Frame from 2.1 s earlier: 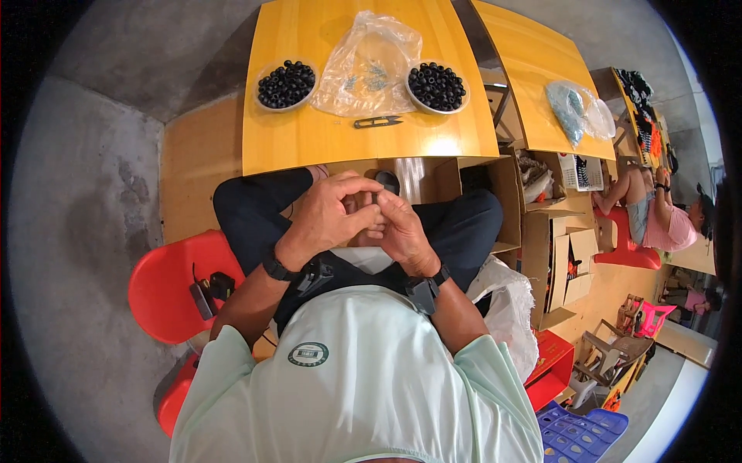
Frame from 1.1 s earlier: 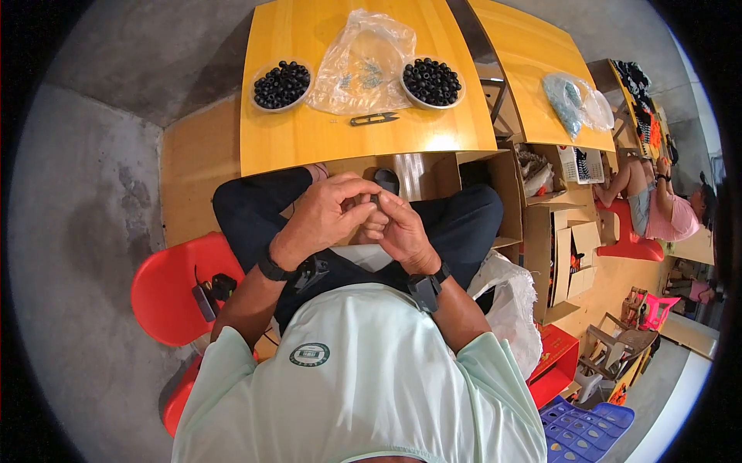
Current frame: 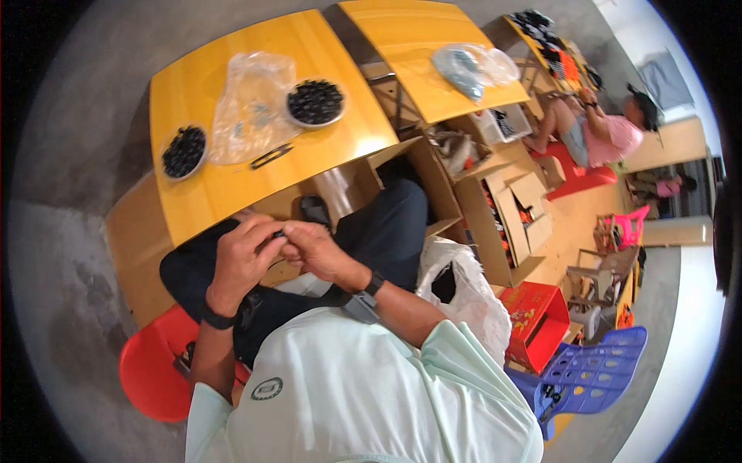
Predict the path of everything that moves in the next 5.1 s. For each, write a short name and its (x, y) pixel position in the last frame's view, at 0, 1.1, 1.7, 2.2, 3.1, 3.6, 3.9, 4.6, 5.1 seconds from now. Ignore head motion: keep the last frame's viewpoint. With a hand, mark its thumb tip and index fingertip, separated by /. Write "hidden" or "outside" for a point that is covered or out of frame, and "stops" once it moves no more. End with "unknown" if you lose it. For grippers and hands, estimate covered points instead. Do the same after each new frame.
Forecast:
black cord stopper: (279, 235) (266, 229) (280, 228) (280, 232) (290, 236) (298, 224) (379, 171) hidden hidden
left hand: (281, 243)/(281, 227) (268, 237)/(267, 225) (280, 239)/(278, 222) (280, 242)/(275, 225) (291, 246)/(289, 228) (287, 236)/(284, 220) (230, 198)/(225, 194) (230, 180)/(227, 182) (228, 183)/(226, 187)
right hand: (286, 225)/(278, 241) (274, 227)/(273, 231) (292, 225)/(284, 226) (290, 225)/(277, 242) (301, 229)/(280, 239) (311, 219)/(293, 223) (385, 175)/(375, 167) (452, 184)/(450, 184) (303, 141)/(304, 140)

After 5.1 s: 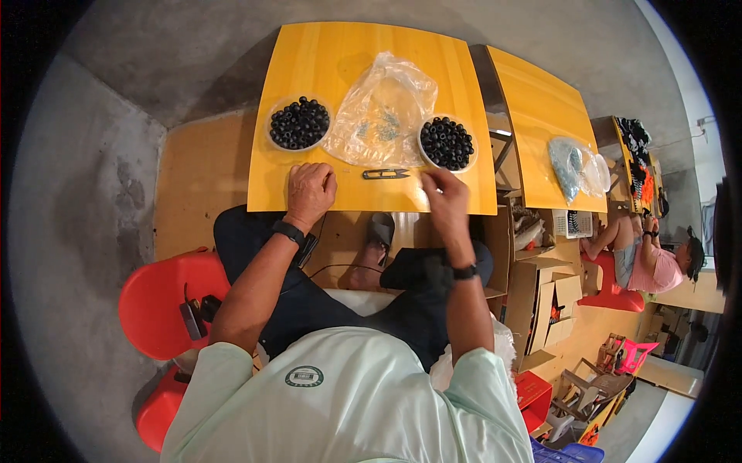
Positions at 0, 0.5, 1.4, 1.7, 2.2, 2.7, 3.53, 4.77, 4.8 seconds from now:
tiny metal spring: hidden hidden hidden (374, 138) (373, 135) (374, 135) (347, 178) hidden hidden
left hand: (330, 175)/(327, 178) (331, 178)/(329, 178) (333, 177)/(329, 180) (333, 178)/(329, 180) (332, 178)/(328, 180) (332, 179)/(330, 180) (340, 188)/(344, 179) (332, 183)/(331, 177) (331, 183)/(331, 177)
right hand: (424, 176)/(424, 174) (368, 143)/(372, 141) (377, 145)/(380, 143) (376, 143)/(376, 138) (378, 136)/(373, 134) (378, 138)/(374, 134) (349, 184)/(354, 175) (331, 140)/(334, 136) (326, 137)/(327, 132)

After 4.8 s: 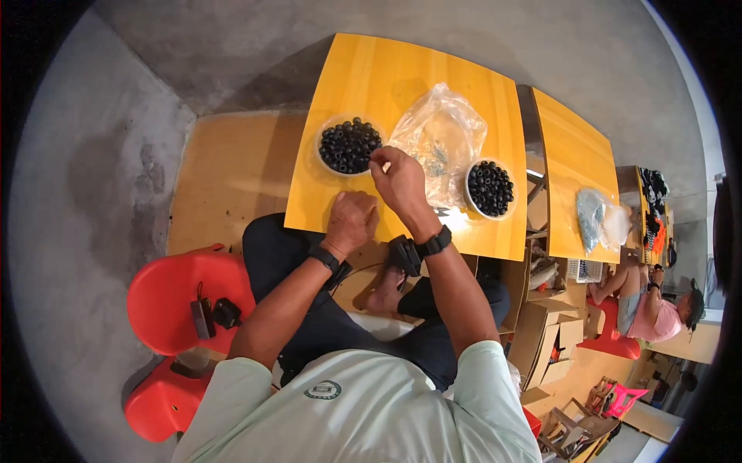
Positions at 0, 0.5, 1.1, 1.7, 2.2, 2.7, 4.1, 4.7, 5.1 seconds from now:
small black plastic plunger: hidden hidden hidden hidden hidden (420, 171) (378, 207) stops
right hand: (376, 163)/(378, 158) (353, 140)/(354, 138) (347, 141)/(349, 141) (341, 137)/(346, 138) (358, 140)/(367, 146) (424, 167)/(422, 177) (383, 212)/(388, 206) (359, 165)/(361, 158) (361, 164)/(364, 160)

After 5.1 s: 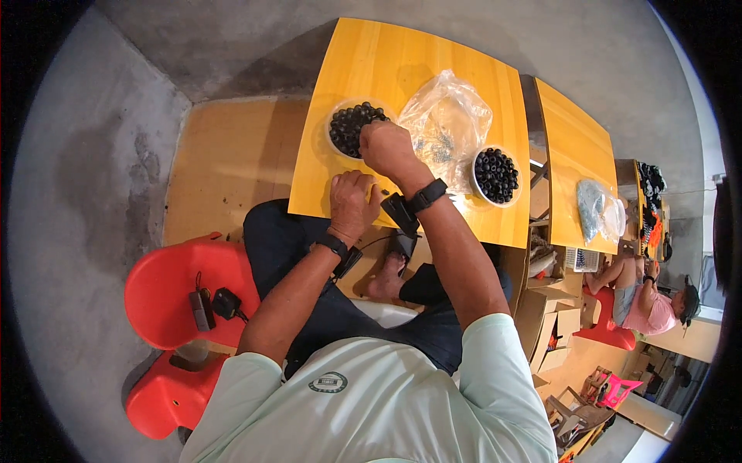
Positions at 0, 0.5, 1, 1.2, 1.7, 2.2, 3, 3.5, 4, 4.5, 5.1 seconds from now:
round black plastic stopper shell: hidden hidden hidden hidden (399, 198) (427, 228) (423, 244) (411, 246) (425, 255) (423, 265) (420, 270)
left hand: (374, 187)/(372, 183) (373, 188)/(371, 181) (375, 187)/(371, 183) (375, 187)/(372, 181) (373, 185)/(371, 182) (372, 183)/(369, 182) (388, 218)/(386, 216) (409, 258)/(412, 255) (425, 270)/(427, 265) (420, 273)/(419, 268) (417, 276)/(425, 269)
right hand: (366, 149)/(368, 145) (381, 144)/(380, 134) (371, 143)/(373, 138) (375, 136)/(376, 131) (400, 206)/(399, 191) (431, 234)/(422, 214) (428, 245)/(421, 237) (423, 251)/(411, 242) (432, 260)/(421, 250) (424, 266)/(416, 255) (422, 269)/(408, 263)

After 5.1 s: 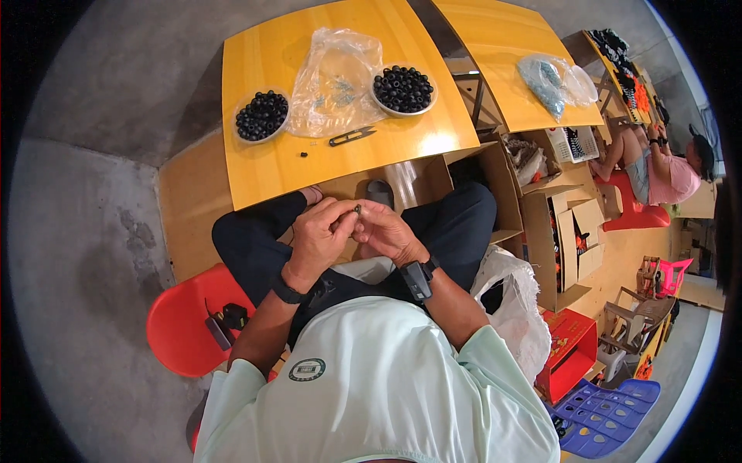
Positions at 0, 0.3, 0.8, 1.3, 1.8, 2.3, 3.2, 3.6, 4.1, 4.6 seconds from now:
small black plastic plunger: (304, 154) (304, 154) (304, 154) (326, 175) (346, 208) (347, 213) (350, 218) hidden hidden hidden
left hand: (353, 215)/(356, 205) (355, 219)/(355, 207) (302, 160)/(299, 151) (320, 181)/(319, 174) (343, 212)/(344, 204) (342, 220)/(343, 209) (346, 221)/(350, 212) (346, 221)/(353, 210) (348, 222)/(356, 213) (352, 224)/(355, 210)

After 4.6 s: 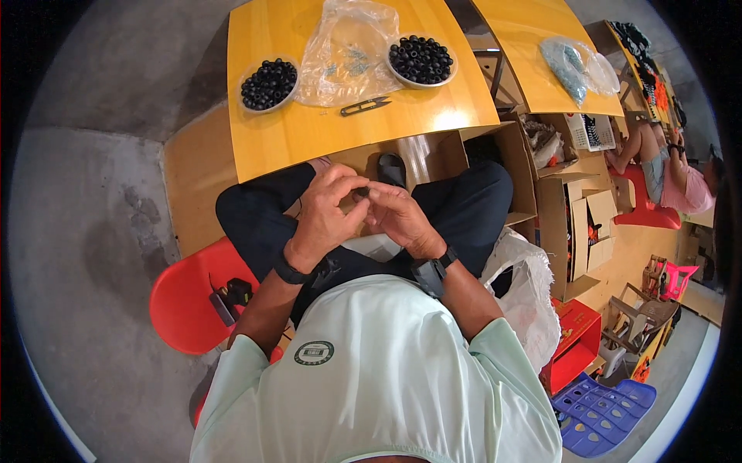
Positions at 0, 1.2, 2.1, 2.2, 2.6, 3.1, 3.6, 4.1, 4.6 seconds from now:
small black plastic plunger: hidden (354, 191) (352, 189) (352, 191) (359, 195) (366, 203) (365, 206) (365, 205) hidden
round black plastic stopper shell: (363, 192) (359, 188) (359, 187) (359, 187) (364, 194) (373, 200) (373, 204) stops
left hand: (363, 199)/(366, 184) (353, 197)/(354, 183) (356, 195)/(354, 180) (355, 196)/(354, 182) (360, 203)/(359, 186) (372, 211)/(373, 193) (372, 214)/(371, 194) (370, 214)/(370, 195) (373, 214)/(376, 202)
right hand: (371, 191)/(354, 189) (368, 187)/(350, 182) (367, 188)/(361, 181) (367, 188)/(360, 182) (370, 195)/(367, 190) (379, 199)/(365, 192) (380, 201)/(361, 201) (378, 202)/(363, 205) (379, 206)/(367, 213)

